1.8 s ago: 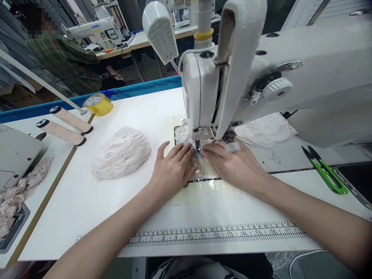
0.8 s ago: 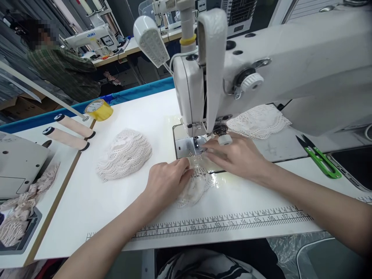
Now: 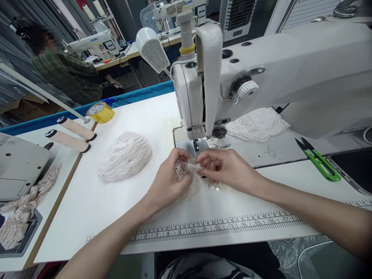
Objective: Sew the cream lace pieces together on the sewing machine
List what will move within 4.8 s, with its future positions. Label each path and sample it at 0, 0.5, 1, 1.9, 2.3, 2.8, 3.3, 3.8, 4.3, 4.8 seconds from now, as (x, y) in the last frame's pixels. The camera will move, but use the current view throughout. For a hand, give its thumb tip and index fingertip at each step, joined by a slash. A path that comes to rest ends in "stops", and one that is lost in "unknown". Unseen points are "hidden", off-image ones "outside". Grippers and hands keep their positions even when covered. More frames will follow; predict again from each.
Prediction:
cream lace piece: (188, 174) (187, 173) (188, 171) (188, 174) (191, 176) (191, 191) (192, 167) (195, 163) (197, 161) (197, 160)
left hand: (186, 171)/(191, 160) (191, 167)/(182, 178) (192, 166)/(181, 177) (190, 168)/(184, 177) (190, 171)/(191, 174) (197, 176)/(197, 180) (202, 177)/(204, 164) (199, 168)/(202, 156) (199, 167)/(202, 155) (199, 165)/(201, 153)
right hand: (198, 172)/(197, 167) (201, 165)/(198, 166) (203, 165)/(199, 163) (203, 168)/(198, 168) (210, 172)/(201, 175) (205, 170)/(201, 173) (202, 153)/(205, 157) (211, 158)/(203, 155) stops

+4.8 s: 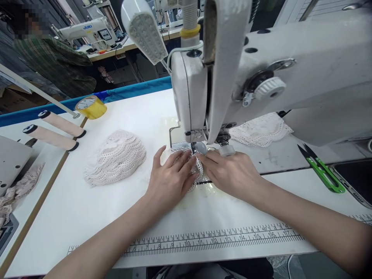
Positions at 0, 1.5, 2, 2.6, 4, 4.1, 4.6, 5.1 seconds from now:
cream lace piece: (194, 164) (191, 154) (190, 156) (183, 150) (183, 147) (186, 148) (201, 158) (202, 161)
left hand: (197, 170)/(199, 157) (192, 161)/(182, 173) (192, 173)/(199, 166) (194, 171)/(198, 161) (187, 162)/(191, 152) (183, 161)/(188, 151) (182, 166)/(196, 161) (187, 171)/(199, 163)
right hand: (211, 162)/(201, 156) (204, 158)/(200, 159) (205, 162)/(203, 168) (203, 158)/(200, 158) (204, 164)/(193, 161) (199, 170)/(190, 164) (206, 169)/(199, 171) (212, 157)/(201, 148)

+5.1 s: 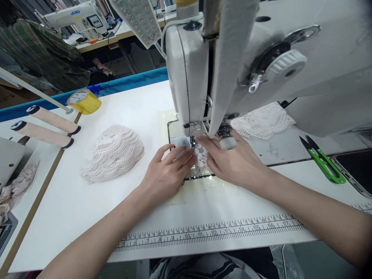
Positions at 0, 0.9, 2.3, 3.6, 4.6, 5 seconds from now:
cream lace piece: (201, 155) (202, 146) (199, 142) (192, 143) (205, 202) (153, 233)
left hand: (186, 166)/(198, 158) (190, 167)/(199, 162) (187, 163)/(196, 157) (185, 156)/(187, 140) outside/(179, 273) (132, 272)/(150, 241)
right hand: (211, 151)/(200, 142) (211, 156)/(201, 160) (213, 152)/(201, 152) (204, 153)/(198, 144) (196, 190)/(177, 193) (148, 245)/(126, 253)

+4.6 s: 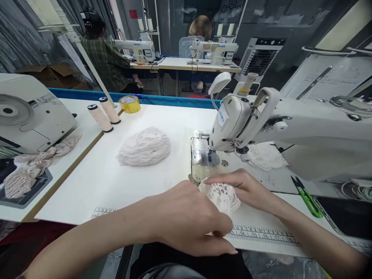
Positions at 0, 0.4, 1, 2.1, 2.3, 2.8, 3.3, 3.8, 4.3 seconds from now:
cream lace piece: (221, 197) (186, 205) (148, 138) (143, 144) stops
cream lace piece: (265, 156) (265, 156) (265, 156) (253, 149) (254, 151) (215, 205) (214, 196) stops
left hand: (228, 235)/(208, 227) (179, 216)/(186, 207) (135, 128)/(136, 125) (195, 169)/(204, 161) (210, 169)/(210, 165) (207, 176)/(204, 179) (215, 177)/(206, 172) (204, 171)/(202, 181) (205, 173)/(202, 182)
right hand: (217, 186)/(203, 184) (201, 195)/(186, 197) (159, 133)/(153, 123) (255, 156)/(258, 160) (251, 160)/(253, 164) (212, 180)/(209, 179) (216, 174)/(214, 176) (222, 177)/(218, 173) (223, 177)/(219, 175)

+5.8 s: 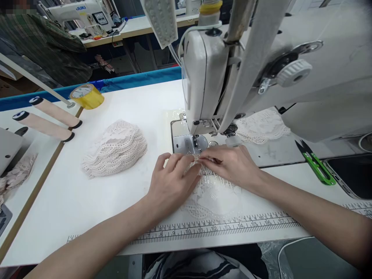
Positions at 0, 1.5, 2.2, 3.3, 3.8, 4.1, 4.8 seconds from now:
cream lace piece: (206, 191) (203, 169) (203, 166) (204, 145) (203, 151) (200, 155) (200, 150)
left hand: (197, 171)/(200, 164) (205, 170)/(201, 153) (203, 168)/(200, 151) (197, 154)/(195, 163) (198, 167)/(192, 173) (192, 175)/(203, 166) (189, 160)/(199, 154)
right hand: (202, 156)/(201, 159) (207, 152)/(206, 146) (209, 148)/(203, 137) (216, 147)/(205, 146) (213, 160)/(206, 164) (215, 161)/(207, 168) (213, 151)/(204, 156)

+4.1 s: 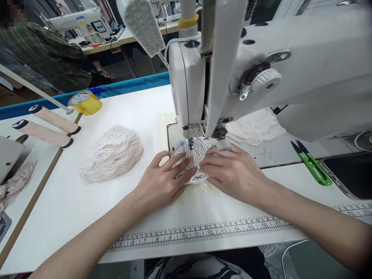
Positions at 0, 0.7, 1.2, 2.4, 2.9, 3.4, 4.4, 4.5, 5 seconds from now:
cream lace piece: (195, 157) (195, 153) (191, 150) (186, 141) (184, 140) (183, 137) (197, 164) stops
left hand: (188, 178)/(199, 169) (184, 163)/(195, 157) (191, 173)/(196, 163) (191, 167)/(193, 157) (192, 165)/(193, 154) (185, 159)/(186, 146) (194, 173)/(196, 156) (196, 175)/(198, 155) (202, 178)/(198, 155)
right hand: (210, 164)/(202, 171) (208, 153)/(199, 158) (205, 158)/(197, 159) (200, 157)/(198, 152) (201, 155)/(198, 150) (206, 152)/(199, 150) (212, 155)/(203, 155) (212, 154)/(203, 156) (210, 155)/(202, 152)

